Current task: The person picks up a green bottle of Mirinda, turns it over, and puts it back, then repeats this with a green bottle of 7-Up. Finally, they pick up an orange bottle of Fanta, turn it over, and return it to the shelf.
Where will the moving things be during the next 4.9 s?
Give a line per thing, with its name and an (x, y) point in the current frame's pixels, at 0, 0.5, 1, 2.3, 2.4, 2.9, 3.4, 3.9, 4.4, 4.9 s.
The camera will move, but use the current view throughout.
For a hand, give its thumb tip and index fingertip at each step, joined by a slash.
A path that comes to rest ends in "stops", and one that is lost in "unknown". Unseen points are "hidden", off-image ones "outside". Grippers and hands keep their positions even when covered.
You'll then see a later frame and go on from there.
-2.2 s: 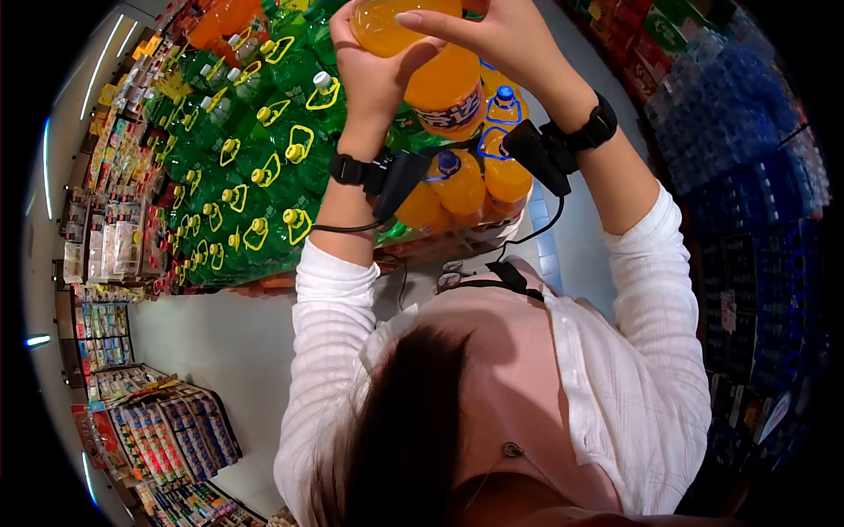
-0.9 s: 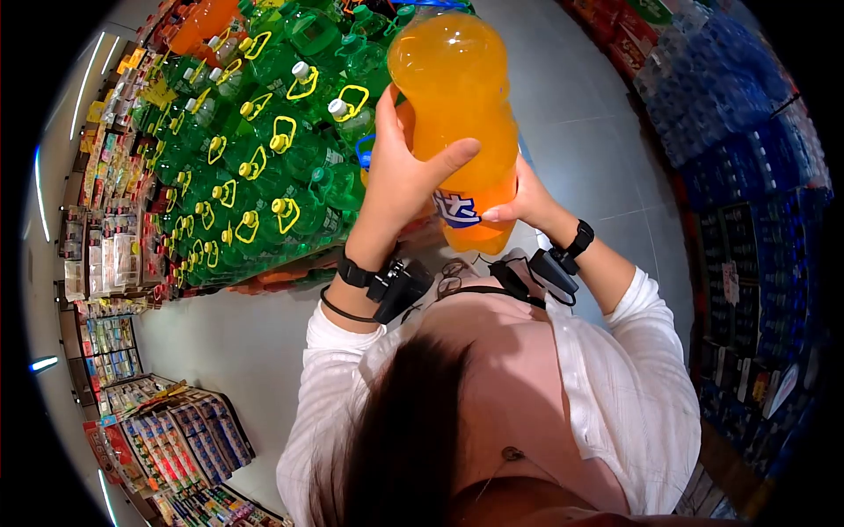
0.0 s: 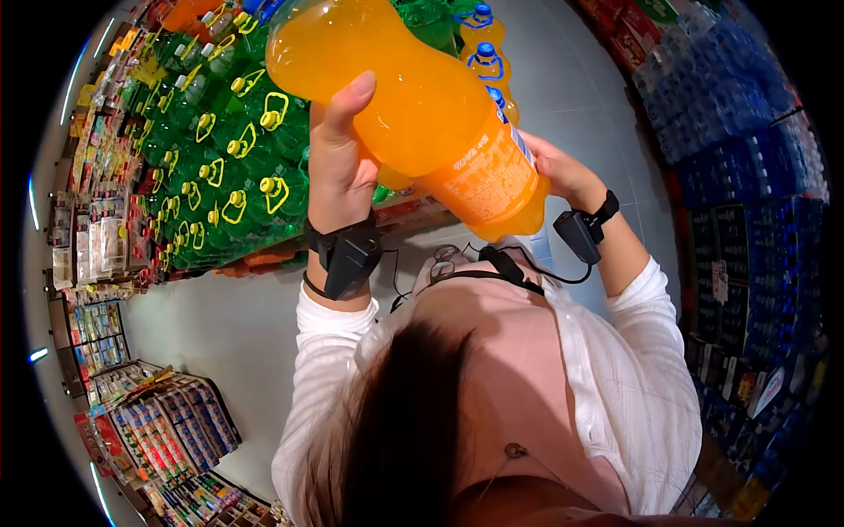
orange Fanta bottle with blue cap: (415, 112) (438, 116) (448, 112) (394, 118) (392, 118) (376, 58) (402, 15) (409, 30) (415, 39) (422, 55)
left hand: (365, 79)/(373, 49) (364, 57)/(393, 34) (353, 85)/(397, 62) (362, 70)/(329, 41) (355, 80)/(317, 49) (328, 20)/outside (414, 0)/outside (425, 29)/outside (434, 50)/(389, 12) (435, 69)/(394, 33)
right hand: (539, 162)/(481, 133) (536, 184)/(464, 158) (533, 184)/(464, 141) (458, 218)/(450, 139) (456, 220)/(452, 138) (436, 133)/(428, 45) (423, 76)/(422, 18) (427, 68)/(427, 24) (396, 19)/outside (401, 42)/(406, 13)

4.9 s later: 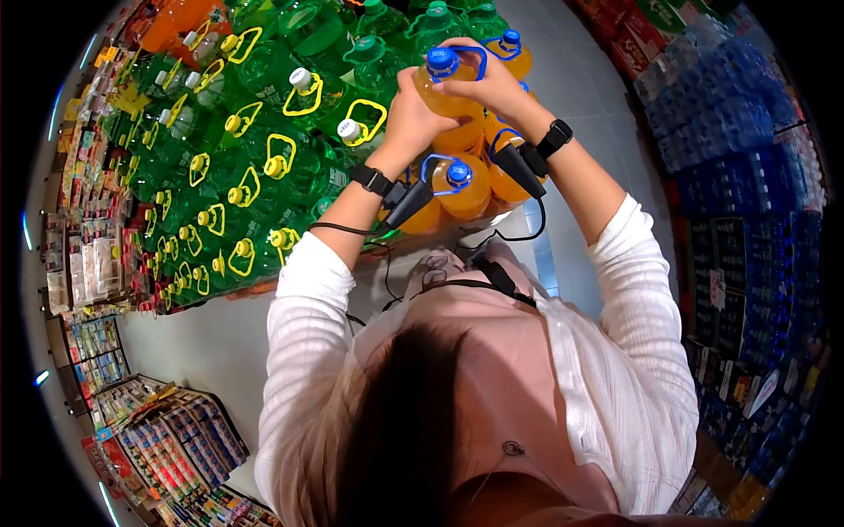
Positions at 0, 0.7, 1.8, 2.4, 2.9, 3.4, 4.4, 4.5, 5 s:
orange Fanta bottle with blue cap: (452, 99) (459, 116) (465, 115) (454, 119) (448, 123) stops
orange Fanta bottle with blue cap: (422, 219) (422, 219) (422, 219) (422, 219) (399, 209) (399, 205) (384, 232) (376, 235) (364, 250)
left hand: (470, 120)/(422, 71) (460, 139)/(429, 88) (459, 143)/(420, 90) (417, 179)/(393, 144) (415, 210)/(374, 175) (420, 211)/(381, 174) (413, 242)/(354, 199) (399, 245)/(331, 198) (377, 294)/(299, 200)
right hand: (436, 89)/(439, 50) (446, 105)/(446, 77) (450, 105)/(458, 79) (458, 106)/(476, 72) (451, 150)/(457, 122) (383, 237)/(392, 184) (383, 266)/(378, 208) (395, 275)/(404, 196) (402, 305)/(392, 203)

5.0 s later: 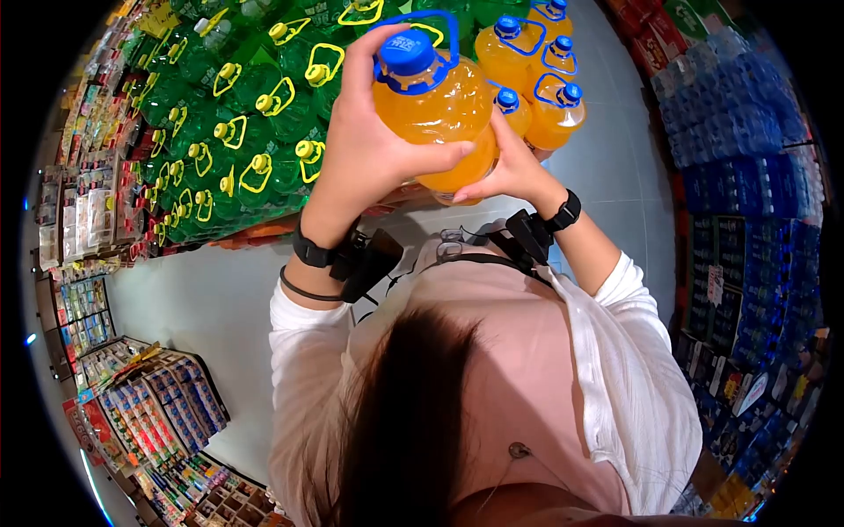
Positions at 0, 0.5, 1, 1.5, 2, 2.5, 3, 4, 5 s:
orange Fanta bottle with blue cap: (438, 119) (469, 122) (476, 119) (479, 127) (483, 131) (471, 126) (464, 128) (456, 134) (495, 132)
left hand: (466, 141)/(407, 31) (438, 112)/(379, 40) (452, 248)/(427, 147) (477, 254)/(444, 157) (465, 216)/(398, 138) (505, 203)/(444, 132) (491, 194)/(442, 134) (423, 192)/(451, 138) (469, 187)/(479, 136)
right hand: (456, 198)/(461, 93) (490, 159)/(477, 89) (526, 103)/(472, 89) (524, 107)/(476, 98) (514, 123)/(493, 93) (473, 143)/(491, 98) (479, 127)/(488, 95) (517, 129)/(482, 116) (549, 138)/(490, 138)

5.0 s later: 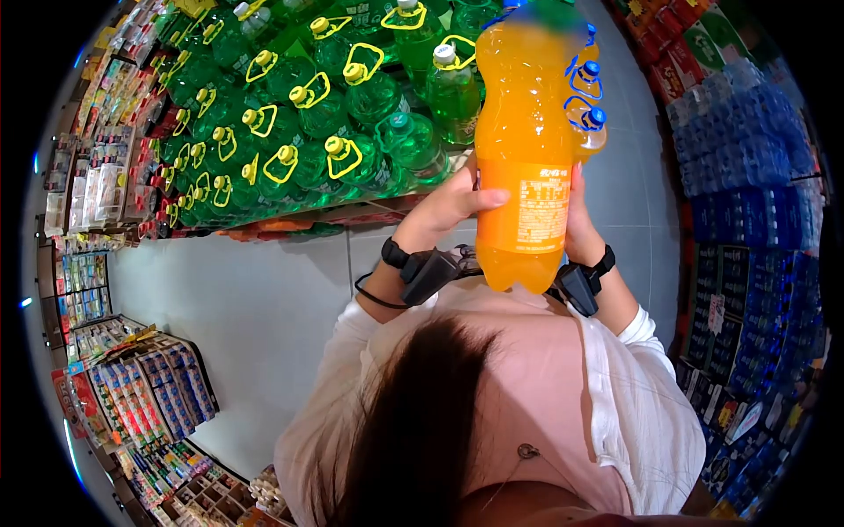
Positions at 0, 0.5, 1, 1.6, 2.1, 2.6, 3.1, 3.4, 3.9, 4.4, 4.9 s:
orange Fanta bottle with blue cap: (525, 148) (537, 146) (538, 135) (520, 130) (513, 158) (518, 181) (487, 162) (479, 148) (472, 143) (468, 140) (466, 140)
left hand: (504, 195)/(512, 150) (513, 207)/(506, 134) (542, 128)/(492, 61) (552, 137)/(484, 80) (543, 196)/(477, 122) (530, 222)/(485, 151) (499, 193)/(459, 139) (498, 176)/(456, 128) (494, 167)/(453, 126) (491, 162)/(451, 121) (475, 168)/(442, 122)
right hand: (578, 157)/(521, 153) (583, 182)/(529, 156) (553, 197)/(542, 136) (524, 214)/(537, 133) (529, 225)/(528, 145) (511, 200)/(509, 151) (476, 169)/(478, 135) (468, 154)/(471, 125) (466, 150)/(467, 122) (464, 147)/(464, 120) (461, 145)/(461, 121)

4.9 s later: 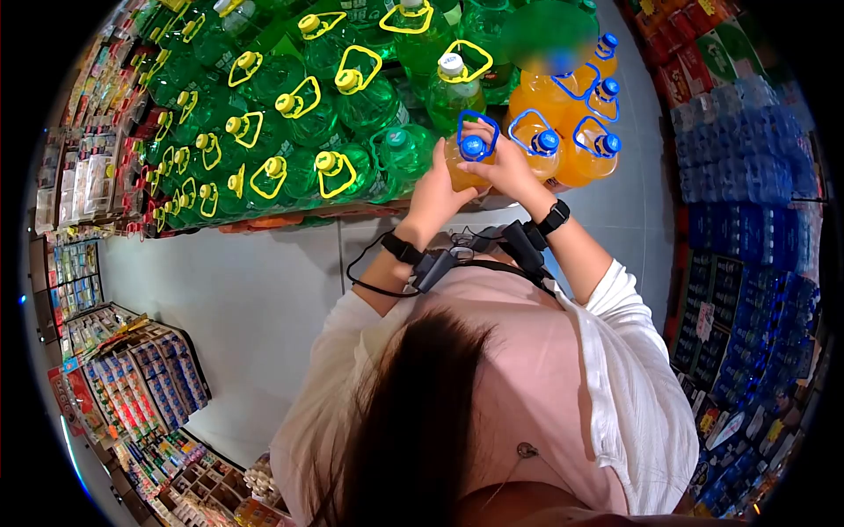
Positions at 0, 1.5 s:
left hand: (477, 190)/(444, 138) (486, 83)/(448, 62)
right hand: (464, 168)/(465, 140) (498, 190)/(507, 149)

